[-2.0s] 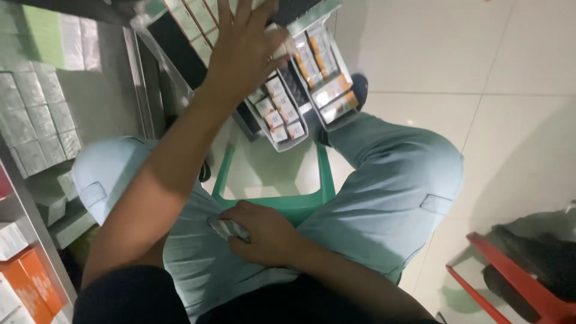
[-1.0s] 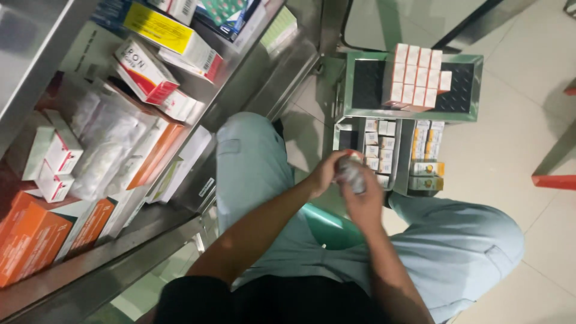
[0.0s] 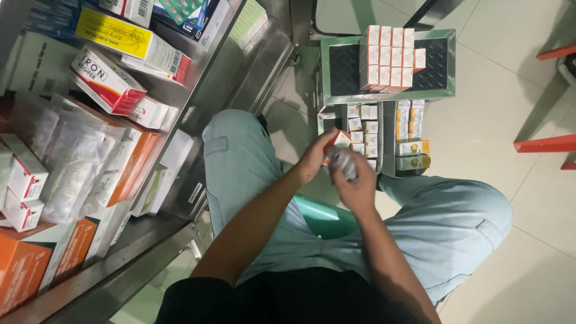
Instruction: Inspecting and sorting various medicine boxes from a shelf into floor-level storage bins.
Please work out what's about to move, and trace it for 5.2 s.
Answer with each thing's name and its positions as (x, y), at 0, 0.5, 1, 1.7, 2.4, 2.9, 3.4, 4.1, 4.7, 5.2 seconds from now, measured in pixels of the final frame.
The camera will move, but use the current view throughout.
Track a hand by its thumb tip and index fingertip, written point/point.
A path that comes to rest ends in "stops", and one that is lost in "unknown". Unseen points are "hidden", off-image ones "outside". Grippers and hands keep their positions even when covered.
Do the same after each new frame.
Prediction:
small orange and white medicine box: (337, 145) (335, 150) (332, 155) (333, 155) (342, 147) (335, 155) (338, 146) (334, 153) (334, 152) (338, 141)
right hand: (336, 167)/(340, 152) (337, 169)/(342, 155) (344, 159)/(349, 148) (343, 161)/(353, 148) (335, 169)/(342, 153) (343, 164)/(350, 150) (344, 162)/(349, 148) (343, 163)/(349, 148) (340, 159)/(351, 145) (335, 164)/(341, 152)

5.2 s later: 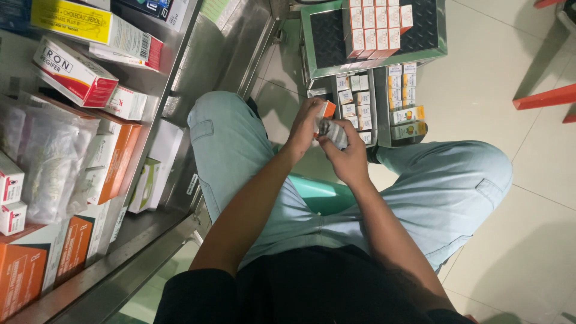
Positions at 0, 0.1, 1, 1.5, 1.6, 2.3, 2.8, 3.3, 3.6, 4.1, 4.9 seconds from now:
small orange and white medicine box: (325, 113) (326, 112) (331, 113) (329, 113) (328, 116) (326, 121) (326, 113) (327, 125) (326, 124) (318, 126) (323, 169)
crumpled grey cloth: (333, 133) (331, 135) (331, 137) (339, 128) (345, 124) (348, 126) (336, 131) (348, 129) (344, 132) (339, 135) (348, 200)
left hand: (321, 104)/(326, 102) (325, 103)/(325, 99) (334, 102)/(340, 99) (333, 96)/(342, 97) (328, 97)/(344, 100) (333, 101)/(335, 94) (326, 101)/(332, 95) (335, 107)/(345, 103) (333, 102)/(337, 98) (330, 111)/(328, 106) (329, 154)/(331, 147)
right hand: (322, 138)/(328, 125) (320, 141)/(324, 127) (317, 144)/(323, 128) (329, 131)/(336, 118) (339, 128)/(346, 116) (337, 129)/(346, 115) (327, 137)/(333, 120) (337, 131)/(345, 118) (331, 139)/(341, 108) (327, 141)/(336, 118) (324, 212)/(337, 177)

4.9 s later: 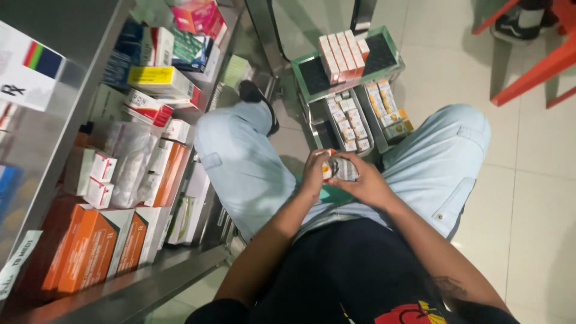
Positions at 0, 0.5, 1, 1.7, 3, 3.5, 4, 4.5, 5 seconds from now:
small orange and white medicine box: (328, 168) (329, 157) (329, 154) (339, 134) (345, 137) (347, 143) (343, 145) (344, 145) (337, 144)
crumpled grey cloth: (344, 168) (350, 161) (355, 176) (373, 143) (355, 154) (356, 157) (359, 158) (365, 155) (382, 139)
left hand: (328, 153)/(330, 150) (326, 145)/(329, 140) (328, 140)/(332, 136) (344, 140)/(341, 125) (346, 146)/(349, 134) (345, 152)/(353, 137) (345, 152)/(354, 139) (344, 152)/(352, 139) (343, 150)/(344, 135)
right hand: (329, 182)/(331, 153) (336, 171)/(340, 154) (338, 184)/(339, 172) (357, 145)/(362, 135) (345, 160)/(345, 146) (348, 164)/(348, 147) (348, 165)/(351, 147) (357, 161)/(360, 144) (373, 143)/(377, 136)

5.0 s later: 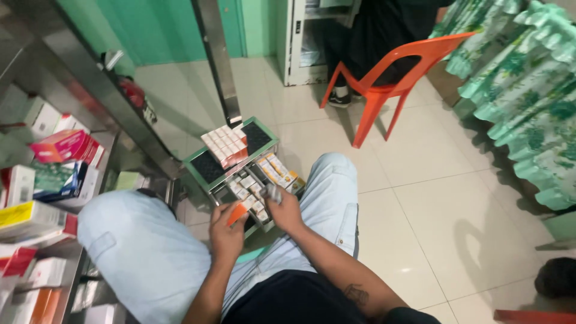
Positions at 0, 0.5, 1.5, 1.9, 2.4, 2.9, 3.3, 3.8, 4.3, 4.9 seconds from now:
small orange and white medicine box: (237, 212) (240, 217) (234, 216) (231, 217) (231, 215) (231, 215) (230, 212) (242, 216) (255, 220) (249, 214)
crumpled grey cloth: (274, 193) (271, 197) (255, 153) (195, 44) (170, 88) (162, 170) (193, 150) (247, 217) (265, 211) (264, 201)
left hand: (245, 216)/(239, 202) (245, 215)/(236, 205) (243, 216)/(233, 211) (241, 216)/(231, 213) (240, 215)/(232, 213) (240, 216)/(234, 210) (239, 212)/(236, 204) (252, 223)/(246, 210) (262, 224)/(256, 206) (256, 216)/(251, 200)
right hand: (268, 200)/(269, 193) (265, 202)/(264, 198) (239, 159)/(238, 154) (159, 48)/(170, 44) (84, 75)/(108, 37) (97, 178)/(108, 145) (159, 164)/(155, 128) (248, 214)/(234, 209) (256, 212)/(260, 195) (255, 200)/(254, 191)

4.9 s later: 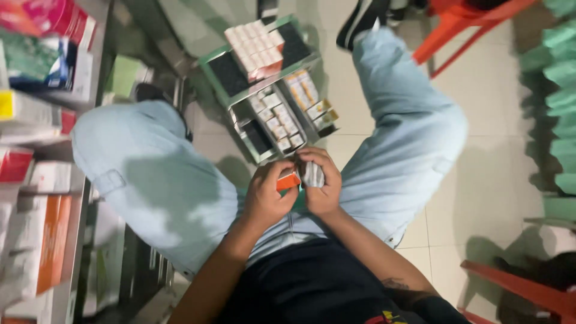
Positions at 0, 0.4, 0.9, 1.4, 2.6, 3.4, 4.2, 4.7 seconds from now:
small orange and white medicine box: (288, 180) (277, 184) (286, 179) (267, 168) (271, 169) (273, 170) (277, 154) (278, 159)
crumpled grey cloth: (312, 174) (305, 176) (311, 168) (299, 175) (299, 175) (304, 173) (313, 162) (310, 171)
left hand: (295, 183)/(293, 164) (290, 185)/(283, 169) (295, 183)/(290, 168) (264, 157)/(256, 142) (267, 156)/(270, 144) (271, 159)/(273, 146) (286, 160)/(273, 146) (283, 162)/(278, 151)
right hand: (302, 170)/(301, 157) (294, 174)/(291, 163) (303, 170)/(299, 154) (292, 177)/(287, 164) (284, 175)/(285, 164) (287, 174)/(289, 163) (298, 161)/(305, 153) (295, 168)/(300, 158)

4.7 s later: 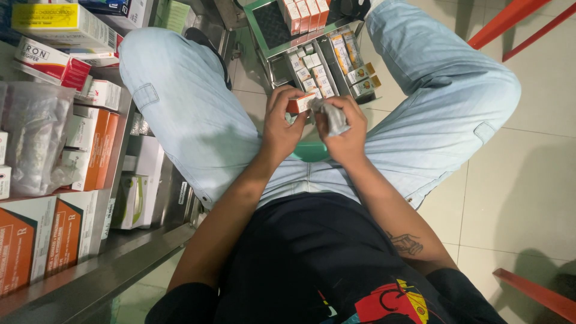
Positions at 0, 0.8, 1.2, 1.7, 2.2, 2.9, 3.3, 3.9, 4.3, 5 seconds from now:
small orange and white medicine box: (301, 103) (311, 113) (298, 114) (295, 114) (296, 114) (294, 116) (290, 111) (291, 102) (285, 102) (292, 111)
crumpled grey cloth: (331, 117) (352, 107) (341, 112) (335, 116) (311, 132) (325, 113) (328, 112) (328, 108) (319, 112) (321, 112)
left hand: (306, 109)/(303, 95) (314, 123)/(318, 107) (290, 106)/(299, 96) (289, 101)/(301, 107) (289, 98)/(299, 109) (273, 92)/(300, 110) (263, 92)/(298, 101) (311, 101)/(287, 86) (299, 101)/(280, 88) (304, 108)/(301, 105)
right hand: (316, 112)/(324, 102) (340, 102)/(347, 93) (327, 107)/(334, 99) (319, 110)/(328, 103) (297, 132)/(299, 120) (313, 111)/(317, 102) (313, 112)/(319, 100) (311, 112)/(317, 97) (302, 114)/(309, 100) (301, 118)/(304, 105)

